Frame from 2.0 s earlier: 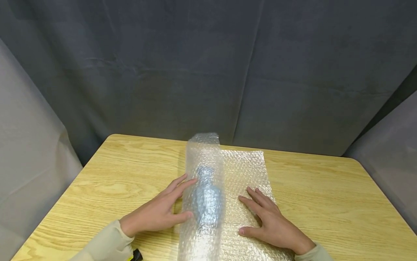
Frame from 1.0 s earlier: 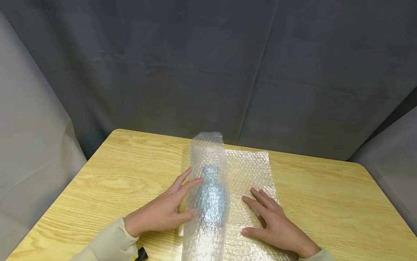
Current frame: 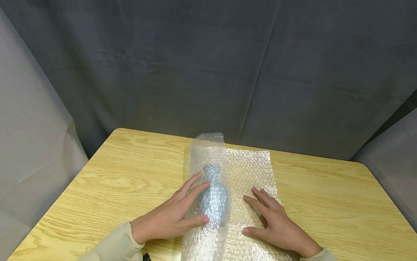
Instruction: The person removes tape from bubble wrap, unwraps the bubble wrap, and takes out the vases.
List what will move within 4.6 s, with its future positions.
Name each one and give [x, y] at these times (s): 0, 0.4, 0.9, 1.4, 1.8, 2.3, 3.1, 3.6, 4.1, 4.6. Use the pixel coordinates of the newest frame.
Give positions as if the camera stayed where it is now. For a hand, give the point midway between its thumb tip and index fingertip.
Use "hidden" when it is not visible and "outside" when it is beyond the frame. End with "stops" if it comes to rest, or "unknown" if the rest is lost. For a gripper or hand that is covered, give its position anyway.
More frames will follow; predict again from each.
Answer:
left hand: [215, 197] [213, 196] [212, 194] [212, 194] [209, 194] [206, 196] [204, 199] [204, 200] [202, 200] [195, 198]

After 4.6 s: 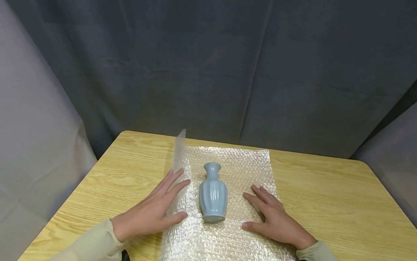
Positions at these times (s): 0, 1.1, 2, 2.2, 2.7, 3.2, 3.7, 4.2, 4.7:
clear bubble wrap sheet: [222, 199] [219, 200] [215, 201] [214, 201] [212, 201] [210, 201] stops
left hand: [195, 195] [182, 191] [168, 191] [167, 193] [163, 195] [156, 200] [157, 205] [157, 209] [161, 201]

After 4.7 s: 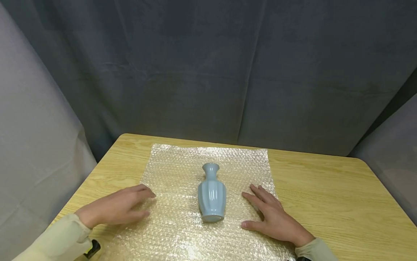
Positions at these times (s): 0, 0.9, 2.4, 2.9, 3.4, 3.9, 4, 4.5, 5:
left hand: [161, 202] [177, 180] [191, 179] [190, 187] stops

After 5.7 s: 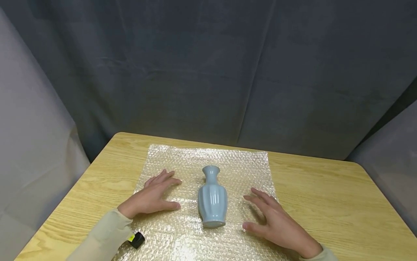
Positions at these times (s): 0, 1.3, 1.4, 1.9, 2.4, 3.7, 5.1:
right hand: [247, 208] [239, 187] [238, 186] [232, 180] [227, 176] [219, 177] [215, 182]

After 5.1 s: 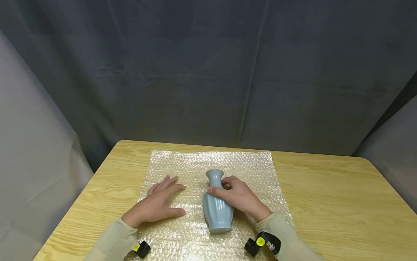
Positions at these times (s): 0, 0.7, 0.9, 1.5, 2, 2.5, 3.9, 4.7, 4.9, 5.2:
light blue ceramic vase: [218, 204] [217, 205] [217, 205] [217, 205] [217, 206] [217, 206] [216, 213] [217, 218] stops
right hand: [219, 185] [217, 188] [216, 188] [216, 187] [216, 186] [216, 186] [214, 196] [215, 204] [215, 207] [215, 209]

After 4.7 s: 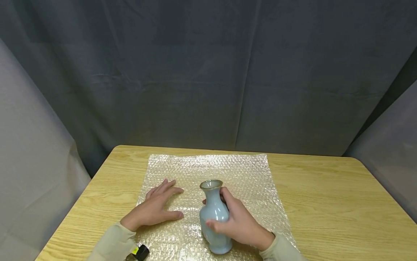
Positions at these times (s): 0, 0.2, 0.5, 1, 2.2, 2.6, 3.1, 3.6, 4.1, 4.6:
light blue ceramic vase: [216, 219] [216, 220] [215, 221] [216, 223] [218, 226] [218, 227] [219, 229] stops
right hand: [213, 206] [213, 209] [213, 210] [213, 211] [213, 215] [214, 217] [215, 224] [215, 229] stops

